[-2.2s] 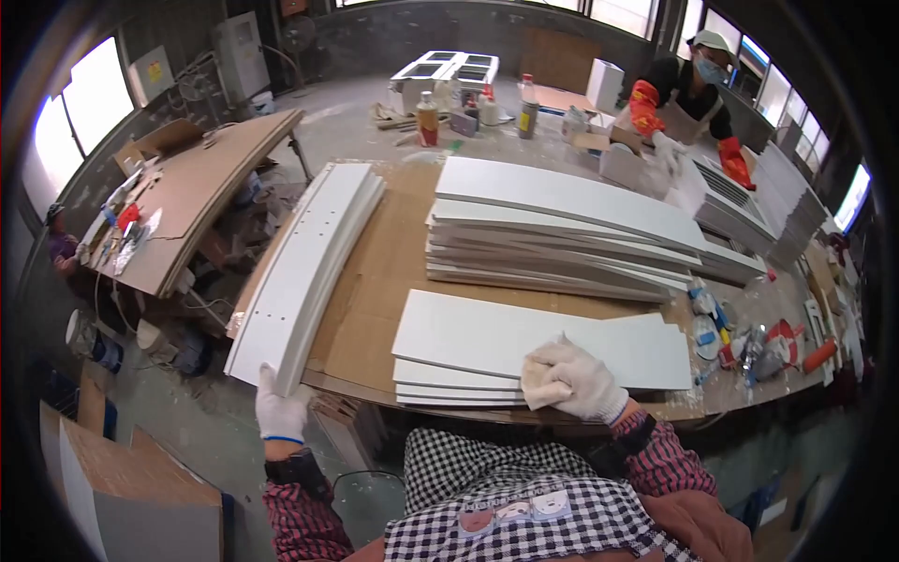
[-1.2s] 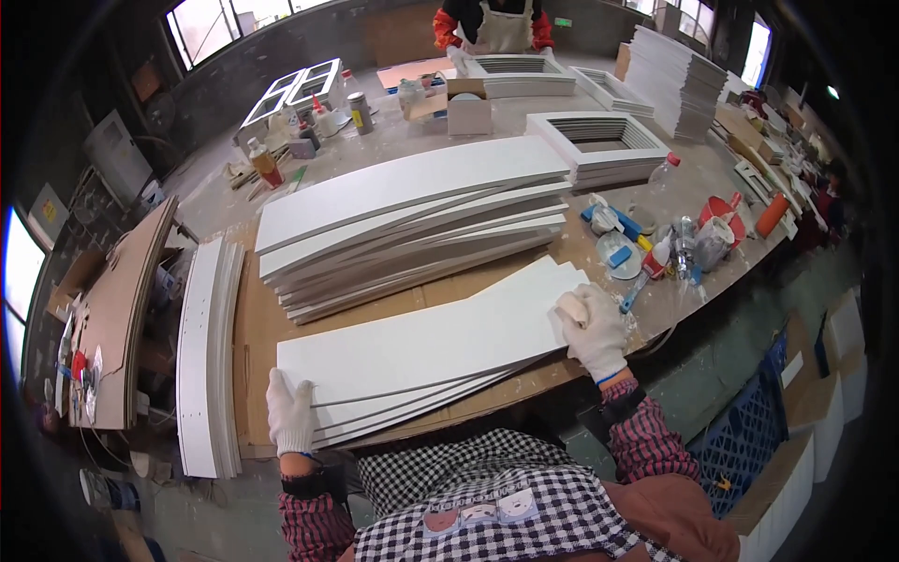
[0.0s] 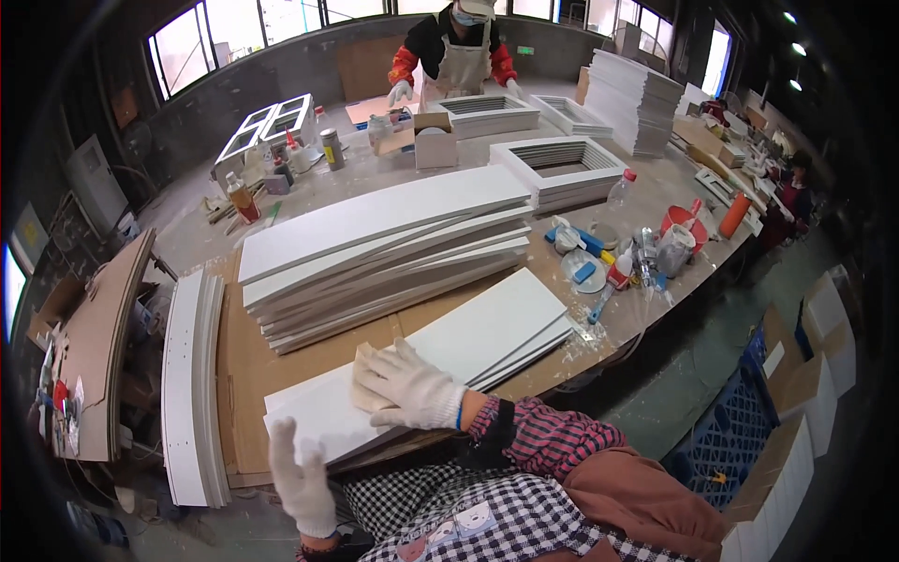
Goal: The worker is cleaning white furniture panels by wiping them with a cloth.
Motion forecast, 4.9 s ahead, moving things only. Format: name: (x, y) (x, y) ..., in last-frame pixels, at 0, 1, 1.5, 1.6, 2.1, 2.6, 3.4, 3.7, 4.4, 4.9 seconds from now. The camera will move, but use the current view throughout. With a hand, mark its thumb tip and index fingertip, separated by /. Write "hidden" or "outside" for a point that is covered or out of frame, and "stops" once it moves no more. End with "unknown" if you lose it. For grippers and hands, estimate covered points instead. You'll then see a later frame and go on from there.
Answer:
beige wiping cloth: (368, 379) (386, 365) stops
small metal spatula: hidden (568, 239) (499, 303) (465, 370) (476, 403) (475, 398) (541, 395) (522, 385) (552, 404) (507, 388)
blue-handled scraper: (600, 305) (600, 305) (600, 305) (600, 305) (596, 303) (614, 297) (569, 402) (552, 415) (573, 409) (602, 304)
left hand: (311, 455)/(274, 426) (457, 406)/(437, 360) (468, 405)/(452, 359) (484, 376)/(480, 356) (484, 415)/(492, 417) (483, 408)/(492, 410) (536, 405)/(530, 397) (526, 392)/(518, 385) (547, 413)/(542, 405) (511, 397)/(518, 404)
right hand: (374, 402)/(369, 371) (573, 243)/(577, 244) (524, 319)/(516, 316) (503, 380)/(492, 368) (587, 304)/(600, 299) (611, 310)/(610, 318) (567, 384)/(560, 405) (547, 400)/(538, 423) (574, 387)/(568, 409) (610, 310)/(614, 298)

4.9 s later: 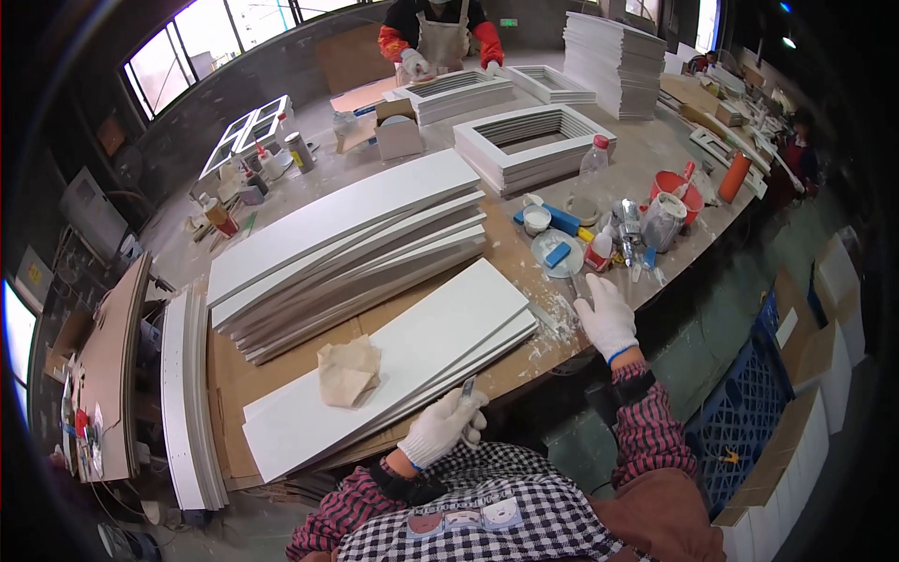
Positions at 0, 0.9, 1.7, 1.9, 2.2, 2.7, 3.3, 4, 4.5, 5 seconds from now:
small metal spatula: (468, 388) (548, 308) (538, 210) (535, 209) (535, 210) (533, 223) (501, 257) (497, 257) (498, 254) (508, 250)
left hand: (471, 399)/(483, 404) (432, 400)/(405, 352) (437, 399)/(410, 354) stops
right hand: (584, 295)/(590, 281) (553, 324)/(544, 316) (540, 215)/(547, 215) (540, 216)/(543, 217) (537, 219)/(541, 217) (538, 229)/(539, 225) (508, 262)/(506, 252) (508, 260)/(506, 252) (496, 258)/(502, 260) (501, 255)/(510, 260)

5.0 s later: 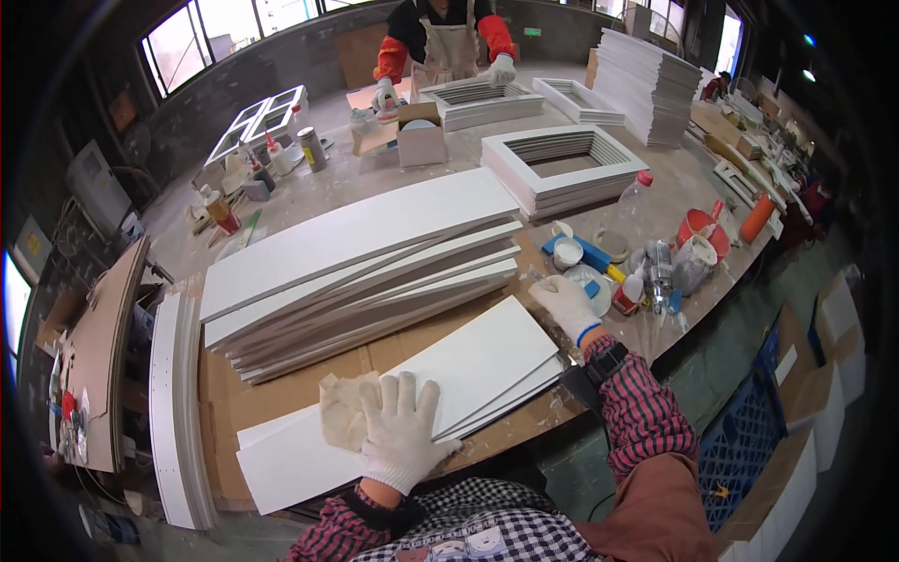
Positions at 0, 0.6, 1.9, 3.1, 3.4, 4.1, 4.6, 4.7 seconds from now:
beige wiping cloth: (344, 409) (344, 409) (378, 403) (551, 321) (567, 323) (582, 276) (443, 398) (506, 337)
long white drilled panel: (406, 400) (406, 400) (387, 413) (381, 416) (385, 436) (423, 457) (418, 454) (415, 454)
small metal spatula: (538, 282) (591, 282) hidden hidden hidden hidden hidden hidden
left hand: (456, 441)/(431, 389) (455, 439)/(432, 389) (267, 473)/(257, 458) (289, 496)/(261, 472) (302, 522)/(285, 510) (272, 505)/(286, 494) stops
right hand: (531, 289)/(539, 293) (591, 289)/(595, 276) (364, 398)/(381, 396) (544, 312)/(558, 306) (570, 306)/(563, 312) (602, 271)/(594, 256) (443, 408)/(446, 397) (502, 346)/(504, 335)

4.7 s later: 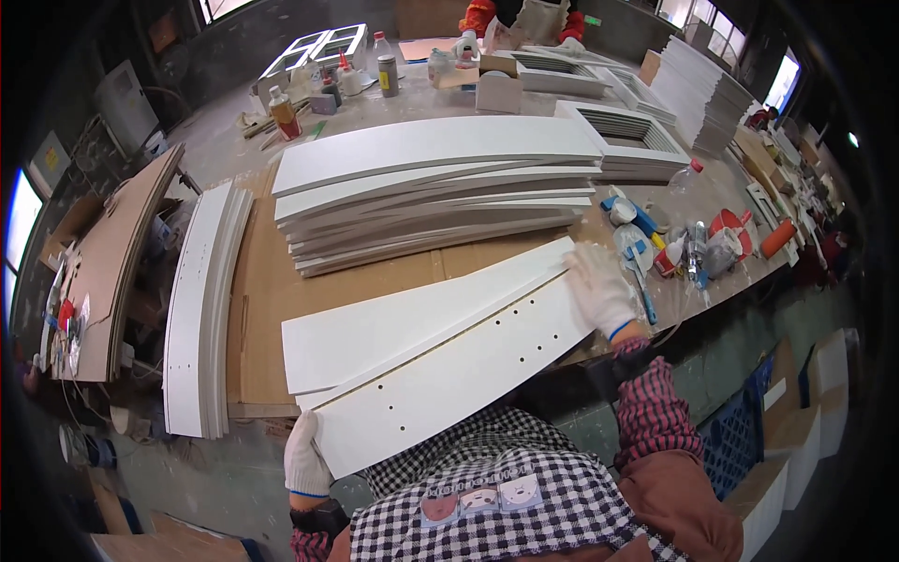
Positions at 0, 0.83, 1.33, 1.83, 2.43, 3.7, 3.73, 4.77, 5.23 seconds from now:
beige wiping cloth: (579, 264) (324, 396) (387, 347) (590, 261) (594, 276) (359, 305) (347, 311) (354, 300) (358, 306)
long white drilled panel: (466, 368) (457, 366) (465, 362) (461, 361) (305, 311) (186, 324) stops
left hand: (306, 412)/(322, 400) (286, 423)/(324, 393) (309, 414)/(338, 398) (317, 418)/(328, 405) (210, 470)/(223, 449) (295, 379)/(300, 372) (298, 377)/(299, 370) (298, 375)/(306, 369) (299, 376)/(306, 369)
right hand: (572, 272)/(573, 264) (333, 406)/(322, 392) (394, 358)/(378, 354) (579, 259)/(579, 255) (605, 253)/(600, 241) (345, 338)/(348, 327) (336, 345)/(338, 334) (331, 328)/(345, 324) (339, 334)/(357, 331)

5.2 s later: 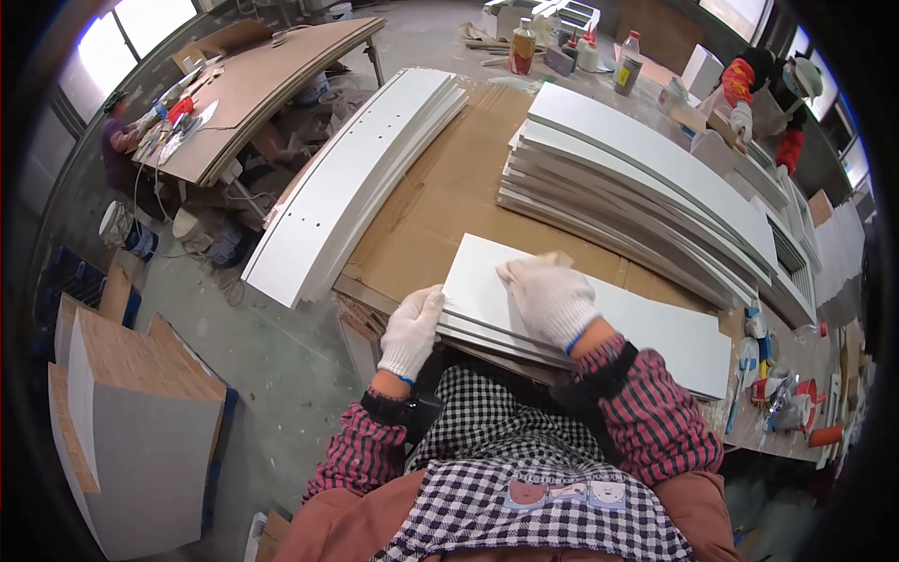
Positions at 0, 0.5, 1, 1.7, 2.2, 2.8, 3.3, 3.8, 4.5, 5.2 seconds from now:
beige wiping cloth: (541, 266) (481, 280) (645, 324) (506, 325) (478, 329) (576, 339) (574, 341) (590, 307) stops
long white drilled panel: (597, 315) (593, 317) (591, 322) (588, 322) (590, 321) (588, 320) (590, 322) (615, 338) (601, 332) (585, 322)
flat steel blade: hidden hidden hidden hidden hidden hidden hidden hidden (721, 393) (509, 315)
left hand: (436, 294)/(441, 291) (420, 284)/(439, 293) (450, 296)/(442, 287) (450, 300)/(440, 289) (449, 299)/(442, 289) (475, 330)/(435, 288) (472, 326)/(434, 288) (425, 311)/(418, 293) (413, 306)/(414, 296) (434, 302)/(439, 295)
right hand: (509, 280)/(522, 287) (455, 309)/(457, 302) (648, 313)/(644, 302) (502, 342)/(500, 325) (480, 339)/(486, 335) (579, 319)/(582, 310) (578, 321)/(580, 311) (589, 300)/(595, 288) (716, 404)/(720, 403) (536, 337)/(532, 318)

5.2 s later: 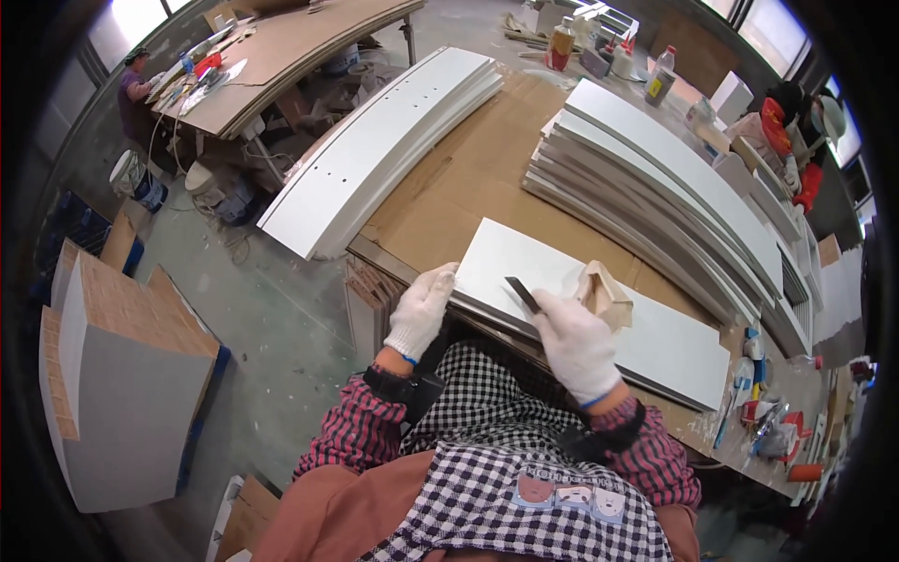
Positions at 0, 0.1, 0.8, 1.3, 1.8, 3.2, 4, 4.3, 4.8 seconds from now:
beige wiping cloth: (603, 296) (603, 296) (603, 296) (603, 296) (603, 296) (725, 351) (776, 372) (701, 337) (443, 417)
long white drilled panel: (594, 312) (594, 312) (590, 310) (600, 318) (595, 319) (594, 336) (602, 340) (574, 343) (578, 351)
flat steel blade: (523, 295) (512, 285) (506, 299) (603, 331) (719, 409) hidden hidden hidden hidden
left hand: (448, 275)/(452, 270) (448, 276)/(453, 271) (444, 278)/(450, 272) (440, 279)/(442, 269) (432, 274)/(437, 266) (464, 342)/(466, 284) (418, 273)/(425, 277) (406, 295)/(433, 305) (387, 294)/(454, 308)
right hand: (546, 320)/(545, 300) (530, 308)/(528, 292) (521, 327)/(518, 307) (624, 356)/(626, 343) (715, 417)/(727, 406) (723, 349)/(720, 353) (773, 378)/(769, 372) (698, 338)/(707, 323) (463, 422)/(450, 410)

